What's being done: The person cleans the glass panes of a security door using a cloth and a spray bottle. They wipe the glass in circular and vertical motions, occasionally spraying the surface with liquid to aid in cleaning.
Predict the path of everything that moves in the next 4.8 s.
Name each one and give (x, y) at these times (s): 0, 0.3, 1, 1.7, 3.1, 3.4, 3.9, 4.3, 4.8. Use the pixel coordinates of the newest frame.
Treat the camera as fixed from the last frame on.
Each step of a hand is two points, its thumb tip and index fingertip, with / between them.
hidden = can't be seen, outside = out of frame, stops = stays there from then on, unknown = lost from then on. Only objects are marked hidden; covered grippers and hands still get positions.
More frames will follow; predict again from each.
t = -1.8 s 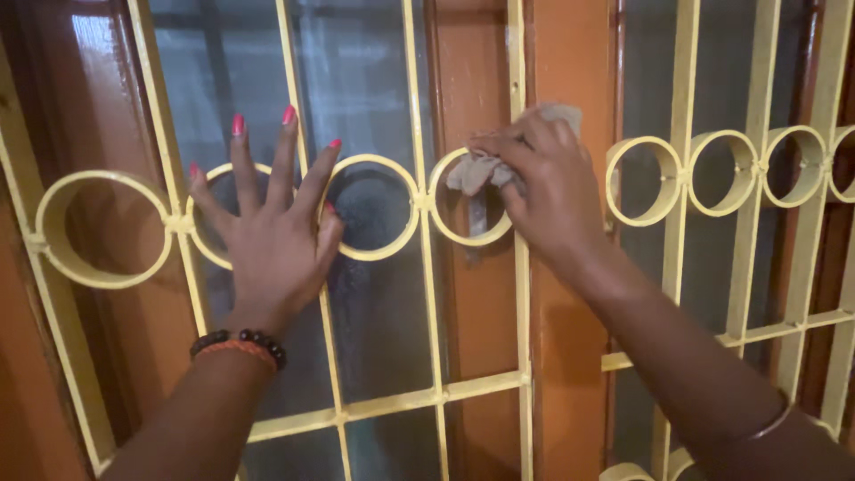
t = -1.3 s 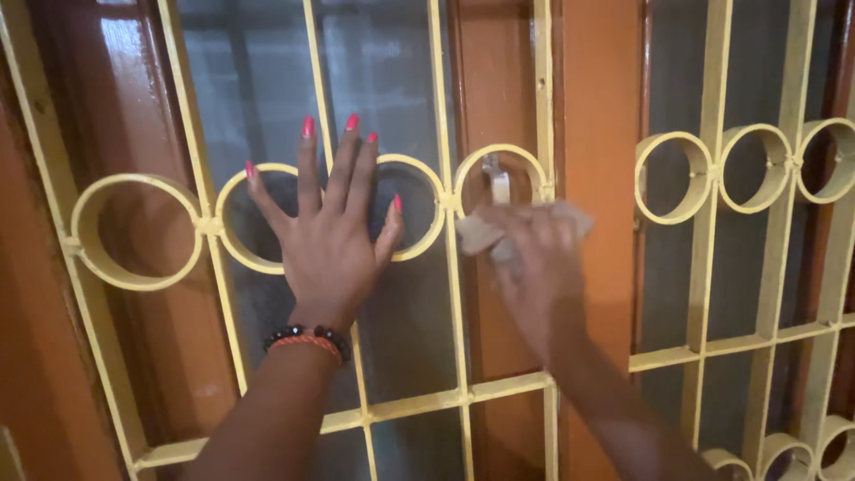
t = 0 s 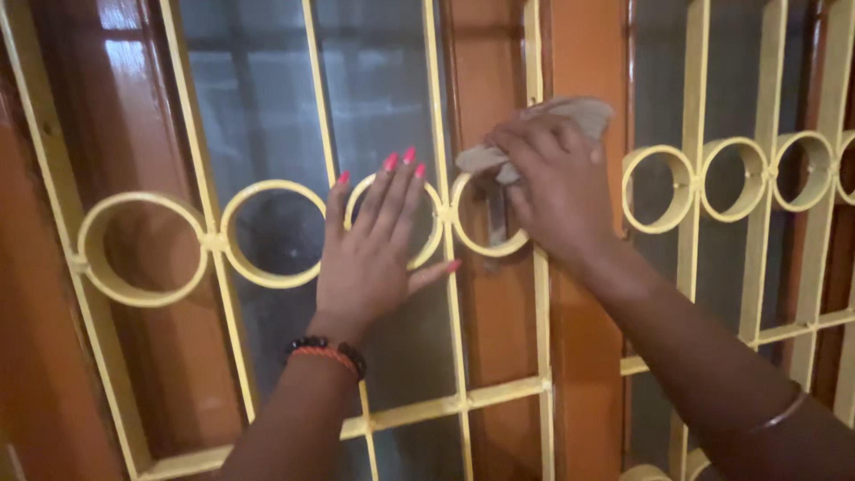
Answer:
grey cleaning cloth: (534, 138) (542, 234) (503, 234) (541, 237) (368, 200) (351, 224) (433, 227) (406, 202) (292, 168)
left hand: (460, 264)/(416, 165) (444, 248)/(416, 170) (435, 247)/(415, 168) (438, 241)/(414, 169) (334, 241)/(295, 162) (303, 239)/(251, 169) (292, 232)/(251, 166) (285, 249)/(246, 178) (263, 248)/(210, 173)
right hand: (519, 189)/(495, 141) (521, 276)/(497, 221) (499, 270)/(457, 224) (509, 275)/(483, 239) (360, 234)/(333, 176) (348, 270)/(309, 212) (428, 260)/(394, 234) (402, 242)/(360, 192) (289, 217)/(246, 157)

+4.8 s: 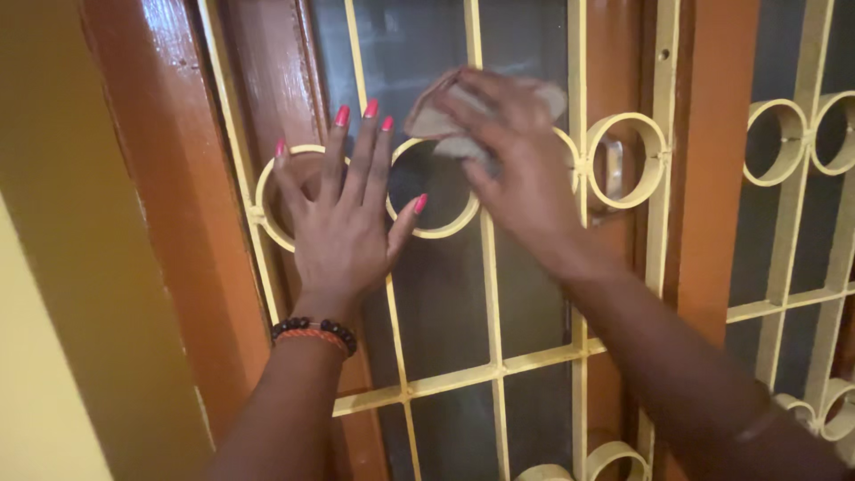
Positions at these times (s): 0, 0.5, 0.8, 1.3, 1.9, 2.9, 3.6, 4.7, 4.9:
grey cleaning cloth: (481, 114) (463, 170) (423, 186) (493, 99) (511, 227) (508, 216) (506, 243) (441, 157) (432, 193)
left hand: (422, 198)/(381, 123) (395, 186)/(346, 117) (390, 181)/(334, 117) (444, 201)/(395, 128) (439, 208)/(394, 134) (416, 217)/(394, 139) (417, 219)/(393, 143) (364, 215)/(308, 151) (370, 202)/(319, 136)
right hand: (464, 164)/(442, 102) (463, 216)/(435, 154) (411, 245)/(383, 197) (472, 150)/(453, 99) (507, 263)/(474, 210) (503, 246)/(464, 196) (503, 274)/(467, 223) (425, 203)/(381, 145) (415, 251)/(378, 200)

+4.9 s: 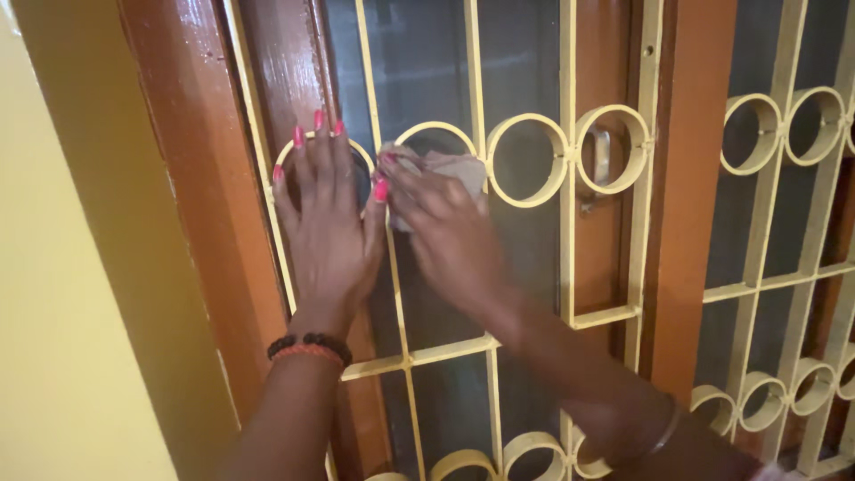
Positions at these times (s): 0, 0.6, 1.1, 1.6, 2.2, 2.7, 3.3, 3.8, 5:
grey cleaning cloth: (434, 180) (487, 115) (506, 199) (501, 207) (482, 181) (481, 132) (451, 122) (459, 185) (491, 154)
left hand: (379, 188)/(333, 127) (430, 197)/(367, 120) (444, 239)/(391, 152) (442, 247)/(394, 160) (432, 252)/(396, 174) (430, 270)/(401, 187) (432, 270)/(398, 190) (421, 205)/(399, 147) (437, 266)/(423, 185)
right hand: (417, 233)/(386, 186) (465, 154)/(448, 96) (493, 232)/(469, 177) (489, 250)/(464, 192) (469, 240)/(440, 175) (468, 174)/(446, 113) (439, 170)/(409, 116) (453, 251)/(423, 224) (470, 186)/(452, 132)

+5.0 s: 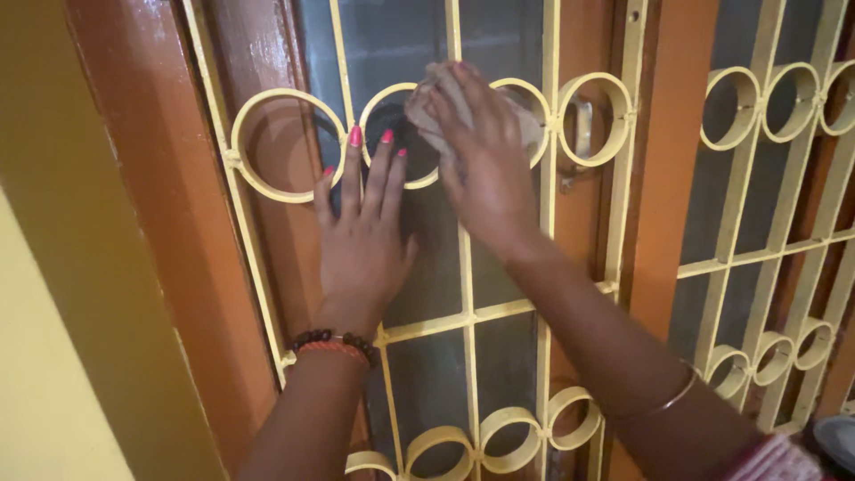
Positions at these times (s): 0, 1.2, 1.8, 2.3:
grey cleaning cloth: (470, 114) (482, 273) (482, 277) (478, 250)
left hand: (415, 236)/(398, 150) (381, 230)/(398, 162) (383, 257)/(381, 194) (377, 284)/(387, 214)
right hand: (448, 150)/(427, 87) (478, 303)/(448, 250) (470, 301)/(438, 264) (479, 281)/(444, 237)

